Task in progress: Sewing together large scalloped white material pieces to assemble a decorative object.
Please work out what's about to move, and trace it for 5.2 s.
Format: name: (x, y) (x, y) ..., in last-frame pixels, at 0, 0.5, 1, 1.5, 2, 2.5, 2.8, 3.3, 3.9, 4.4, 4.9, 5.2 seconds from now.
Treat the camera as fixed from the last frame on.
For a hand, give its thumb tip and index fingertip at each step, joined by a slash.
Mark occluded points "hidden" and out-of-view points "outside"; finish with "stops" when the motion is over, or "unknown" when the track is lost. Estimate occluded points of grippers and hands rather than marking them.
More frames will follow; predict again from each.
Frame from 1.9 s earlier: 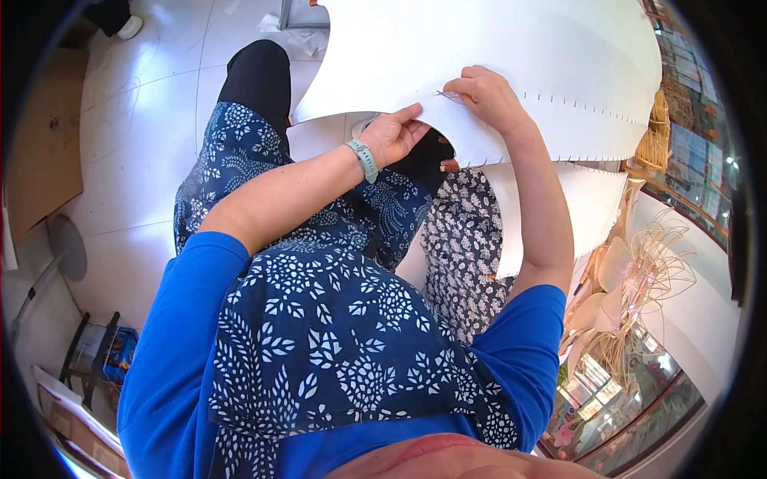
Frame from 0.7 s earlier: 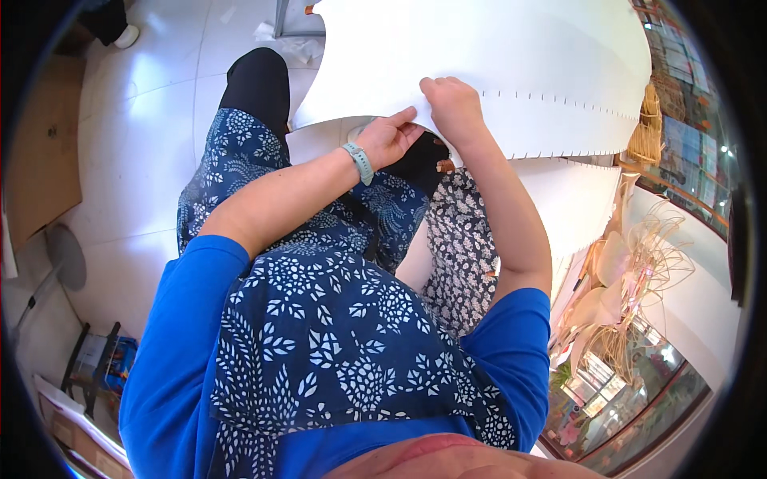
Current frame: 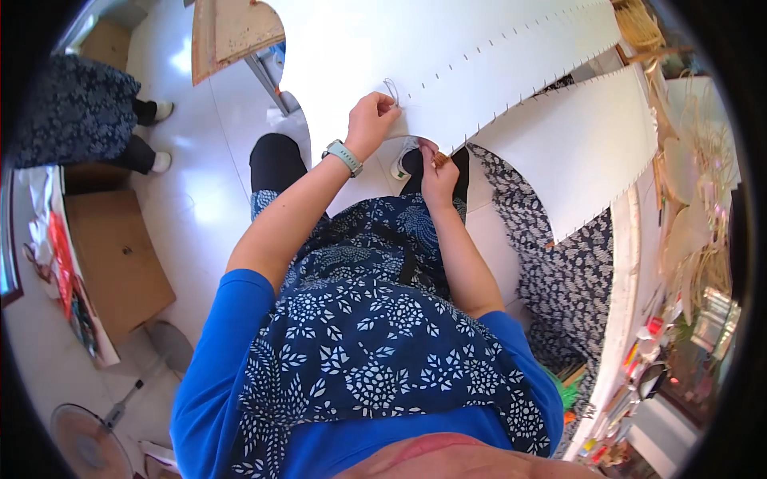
sewing needle with brown thread: (392, 93) (383, 99) (378, 102) (375, 110) (365, 110) hidden hidden hidden hidden hidden hidden hidden
left hand: (396, 111)/(390, 106) (386, 118)/(384, 109) (371, 139)/(386, 104) (365, 138)/(383, 108) (368, 139)/(386, 102) (366, 140)/(382, 101) (366, 138)/(382, 101) (355, 138)/(378, 102) (368, 142)/(379, 114) (371, 147)/(380, 119) unknown
right hand: (424, 151)/(422, 143) (388, 126)/(391, 111) (389, 117)/(391, 98) (391, 129)/(393, 112) (396, 131)/(397, 120) (413, 125)/(407, 115) (426, 117)/(418, 107) (445, 118)/(438, 108) (406, 127)/(410, 115) (400, 129)/(402, 117) stops

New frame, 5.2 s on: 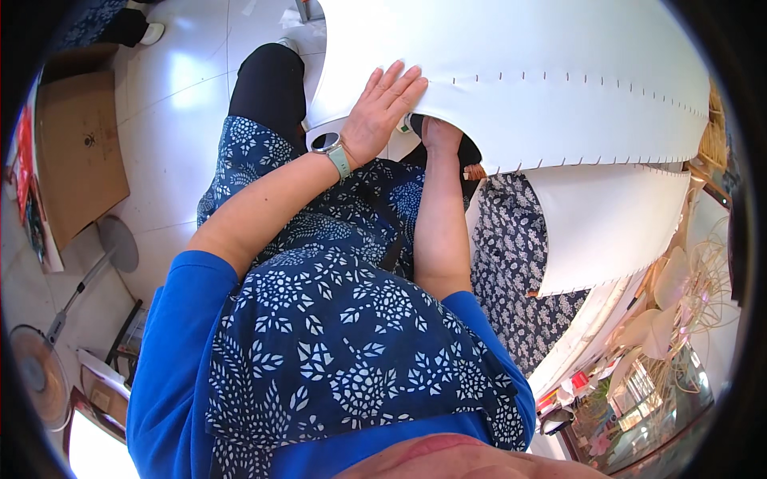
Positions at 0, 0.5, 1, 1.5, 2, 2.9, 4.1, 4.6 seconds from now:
right hand: (436, 92)/(442, 80) (444, 89)/(447, 76) (454, 88)/(454, 76) (474, 136)/(472, 126) (437, 82)/(435, 77) (436, 64)/(432, 62) (467, 72)/(456, 72) (468, 71)/(454, 69)

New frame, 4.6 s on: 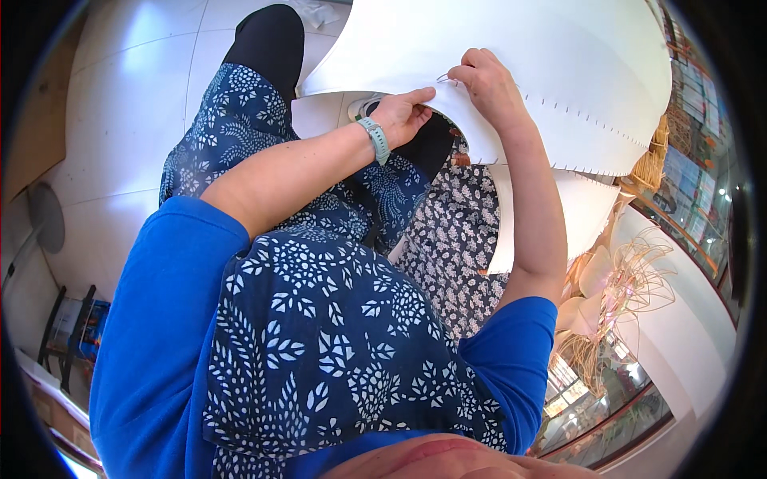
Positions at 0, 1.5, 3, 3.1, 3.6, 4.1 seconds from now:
right hand: (466, 80)/(454, 75) (462, 77)/(456, 75) (453, 79)/(448, 79) (450, 78)/(446, 78) (449, 75)/(442, 69) (442, 83)/(439, 78)

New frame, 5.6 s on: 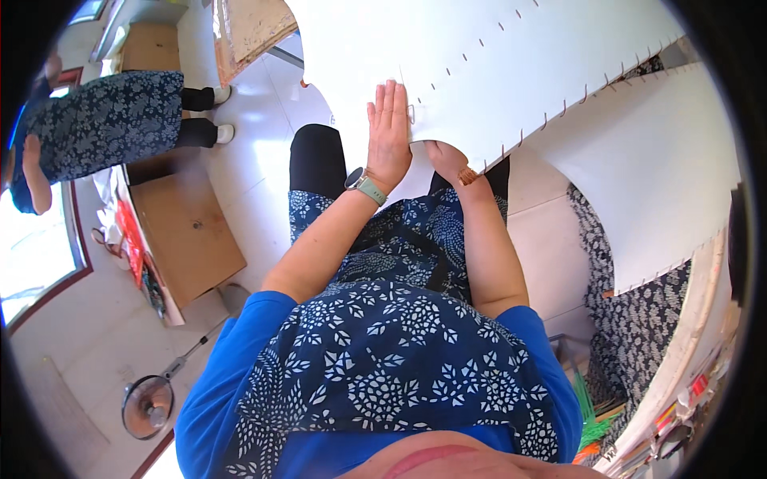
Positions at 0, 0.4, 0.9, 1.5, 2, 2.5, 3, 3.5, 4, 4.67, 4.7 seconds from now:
sewing needle with brown thread: (411, 115) (408, 120) (402, 115) (403, 102) hidden hidden hidden hidden hidden hidden hidden
left hand: (399, 125)/(402, 88) (397, 132)/(398, 89) (395, 135)/(393, 88) (390, 140)/(393, 102) (383, 136)/(395, 94) (392, 134)/(398, 95) (403, 125)/(404, 91) unknown
right hand: (422, 129)/(417, 109) (422, 148)/(417, 136) (438, 149)/(438, 144) (466, 116)/(452, 105) (477, 111)/(466, 114) (468, 116)/(466, 122) (478, 121)/(473, 121) (474, 129)/(468, 130) (446, 126)/(439, 121) stops

